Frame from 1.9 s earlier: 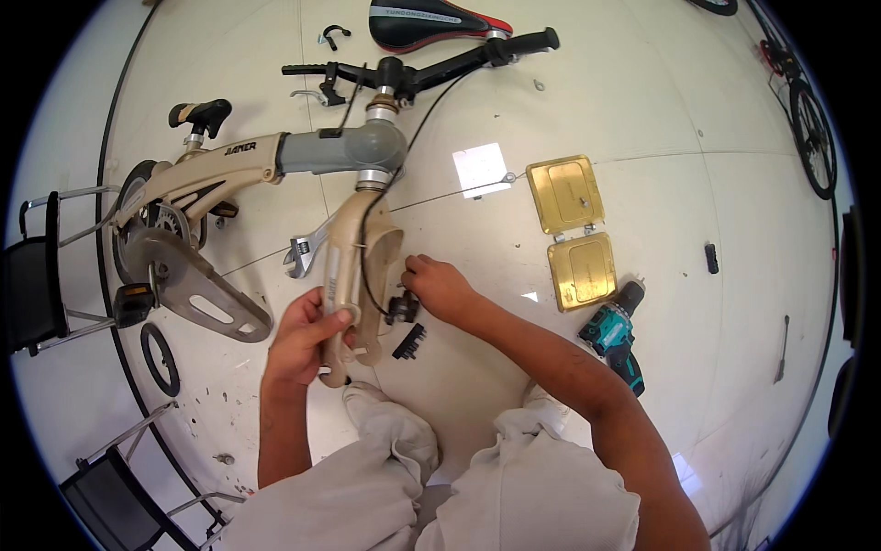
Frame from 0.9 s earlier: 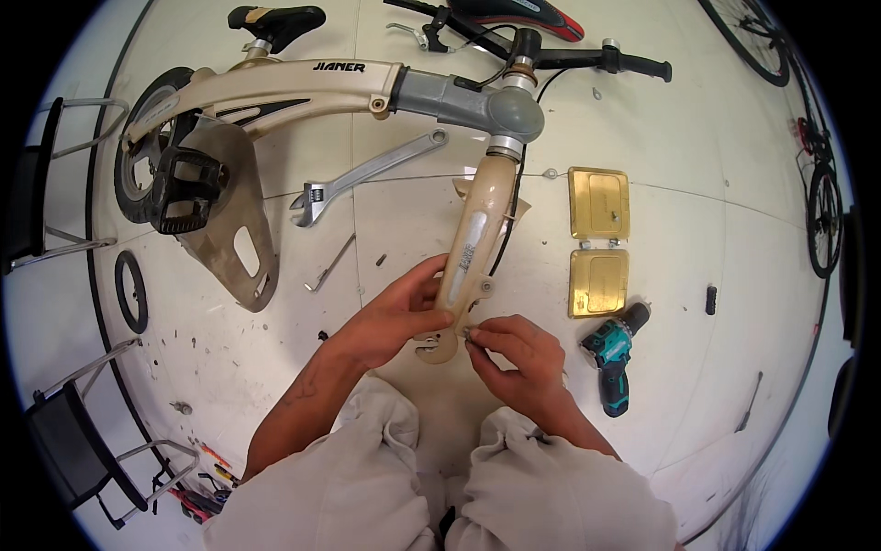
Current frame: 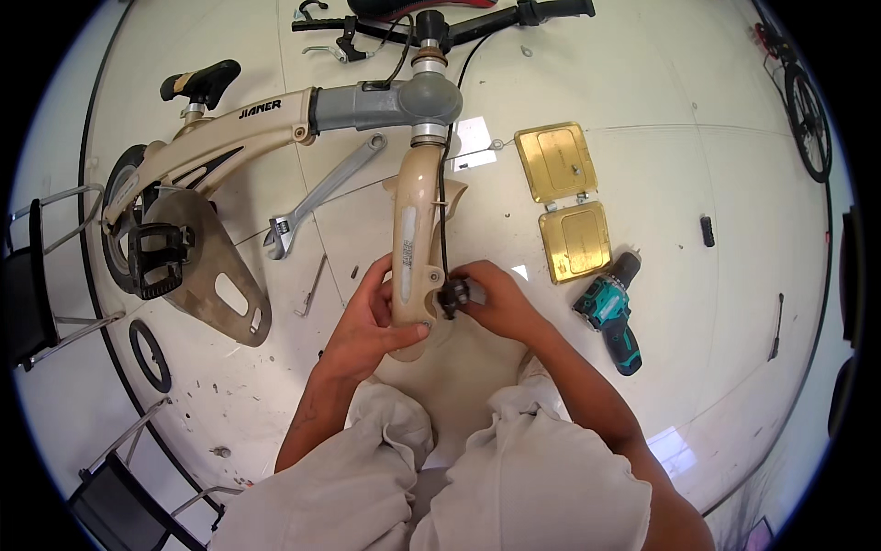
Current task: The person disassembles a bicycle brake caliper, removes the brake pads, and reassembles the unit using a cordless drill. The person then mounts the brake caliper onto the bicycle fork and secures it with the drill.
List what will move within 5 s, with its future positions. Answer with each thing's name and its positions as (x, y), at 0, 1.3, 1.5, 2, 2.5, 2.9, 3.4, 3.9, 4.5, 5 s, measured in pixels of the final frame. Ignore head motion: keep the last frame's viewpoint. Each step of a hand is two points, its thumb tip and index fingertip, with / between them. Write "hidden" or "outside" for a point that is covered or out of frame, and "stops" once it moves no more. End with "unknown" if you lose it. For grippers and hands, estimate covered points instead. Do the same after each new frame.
beige children's bicycle: (314, 110) (318, 107) (315, 108) (317, 110) (317, 106) (320, 108) (321, 108) (315, 108) (334, 97) (339, 101)
black brake caliper: (454, 295) (502, 281) (505, 277) (472, 334) (480, 322) (459, 316) (455, 337) (467, 326) (467, 327) (420, 313)
left hand: (429, 335)/(410, 254) (422, 292)/(421, 261) (416, 292)/(415, 262) (417, 291)/(420, 262) (418, 289)/(417, 260) (422, 288)/(424, 263) (425, 290)/(428, 272) (418, 291)/(421, 274) (415, 268)/(415, 268) (373, 275)/(380, 275)
right hand: (462, 306)/(455, 279) (517, 280)/(493, 255) (520, 276)/(503, 251) (469, 339)/(465, 311) (485, 337)/(484, 307) (456, 318)/(459, 305) (476, 306)/(444, 311) (459, 327)/(461, 314) (462, 321)/(464, 303) (423, 300)/(426, 284)

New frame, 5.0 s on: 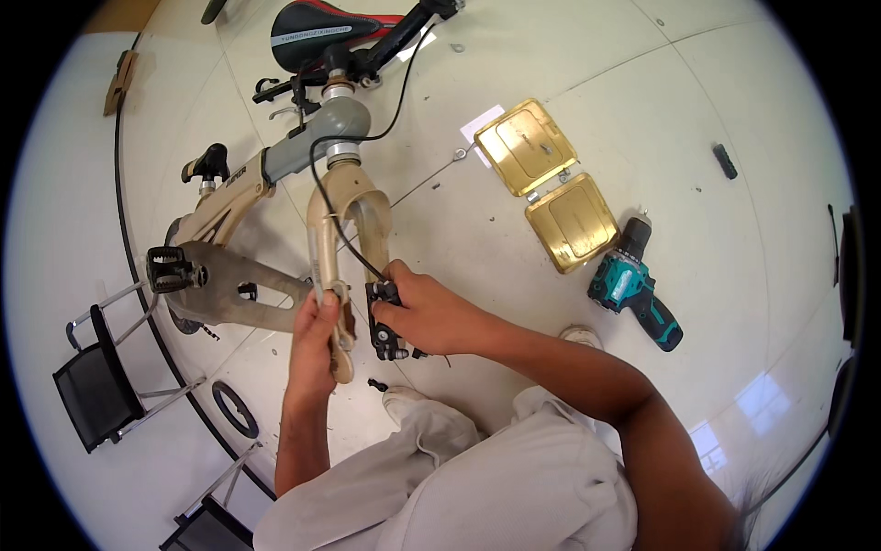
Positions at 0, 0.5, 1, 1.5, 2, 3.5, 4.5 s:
black brake caliper: (387, 321) (397, 314) (390, 315) (393, 317) (386, 318) (377, 324) (363, 326)
left hand: (329, 292)/(345, 292) (349, 299)/(366, 289) (352, 301)/(367, 289) (353, 303)/(368, 292) (348, 303)/(365, 288) (334, 299)/(355, 289) (316, 337)/(339, 280)
right hand: (381, 308)/(395, 295) (386, 301)/(399, 278) (379, 301)/(396, 280) (384, 306)/(401, 287) (390, 281)/(385, 295) (371, 289)/(383, 299) (361, 290)/(376, 303)

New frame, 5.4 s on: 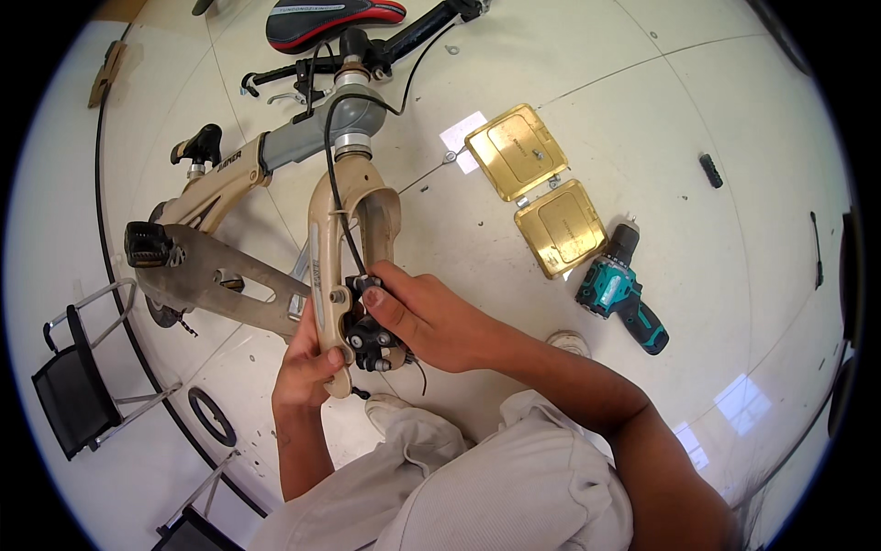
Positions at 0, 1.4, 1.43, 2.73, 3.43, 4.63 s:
beige children's bicycle: (263, 152) (240, 172) (240, 171) (238, 176) stops
black brake caliper: (370, 331) (431, 309) (433, 308) (422, 315) (411, 325) hidden
left hand: (340, 355)/(336, 282) (368, 343)/(387, 299) (368, 342)/(388, 299) (355, 338)/(380, 298) (340, 313)/(368, 300) (330, 310)/(362, 298)
right hand: (368, 291)/(380, 305) (374, 287)/(371, 283) (376, 287)/(376, 281) (374, 302)/(347, 291) (357, 345)/(347, 327) (367, 344)/(351, 325)

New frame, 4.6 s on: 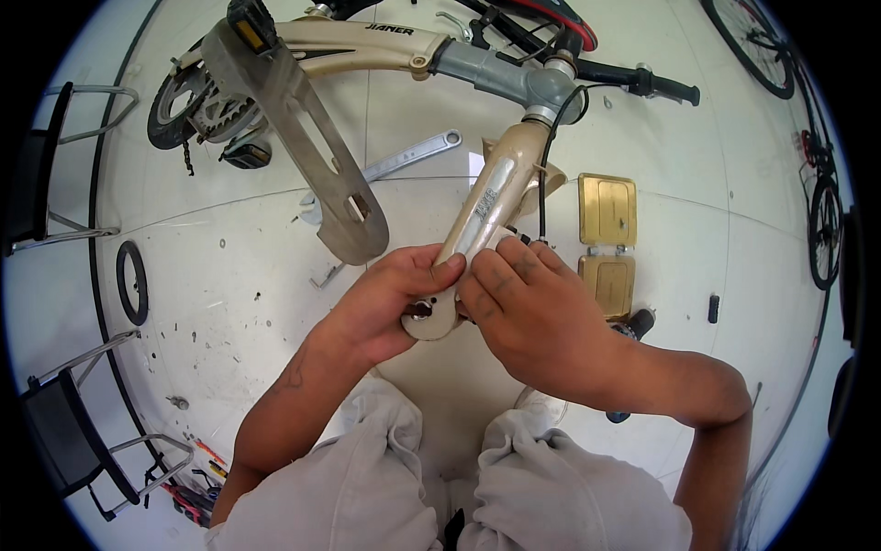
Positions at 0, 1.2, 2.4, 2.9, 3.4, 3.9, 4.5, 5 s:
beige children's bicycle: (438, 56) (443, 84) (428, 86) stops
teal cordless drill: (635, 331) (632, 342) (627, 328) (631, 320) (634, 307) (634, 310) (630, 312) (627, 315)
left hand: (454, 256)/(481, 260) (505, 284)/(502, 271) (528, 292)/(525, 277) stops
right hand: (485, 312)/(477, 284) (625, 374)/(660, 337) (607, 354)/(603, 333) (608, 348)/(603, 328) (615, 341)/(612, 317) (612, 342)/(610, 321) (608, 342)/(606, 322) (603, 343)/(601, 327)

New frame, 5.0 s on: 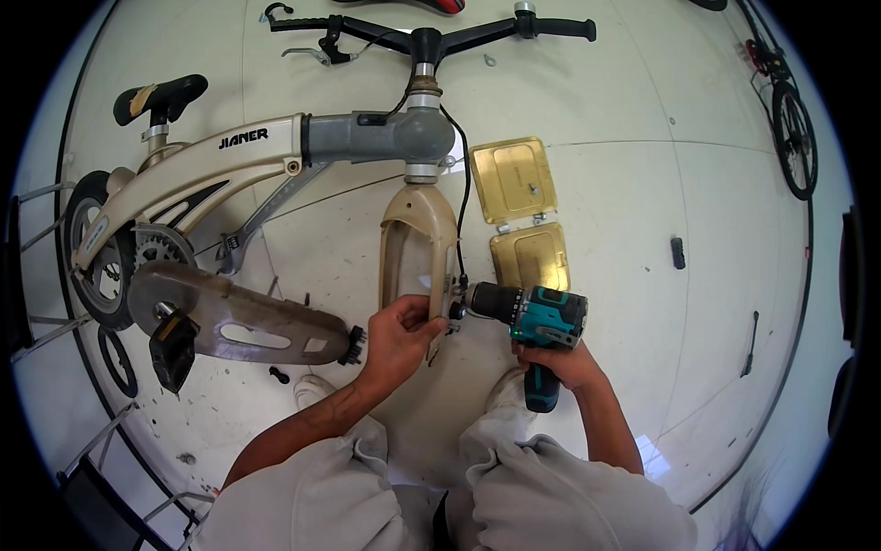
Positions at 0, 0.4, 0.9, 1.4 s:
teal cordless drill: (544, 324) (540, 326) (546, 349) (537, 356)
right hand: (521, 354)/(519, 338) (516, 356)/(513, 340) (523, 380)/(518, 362) (515, 387)/(511, 372)

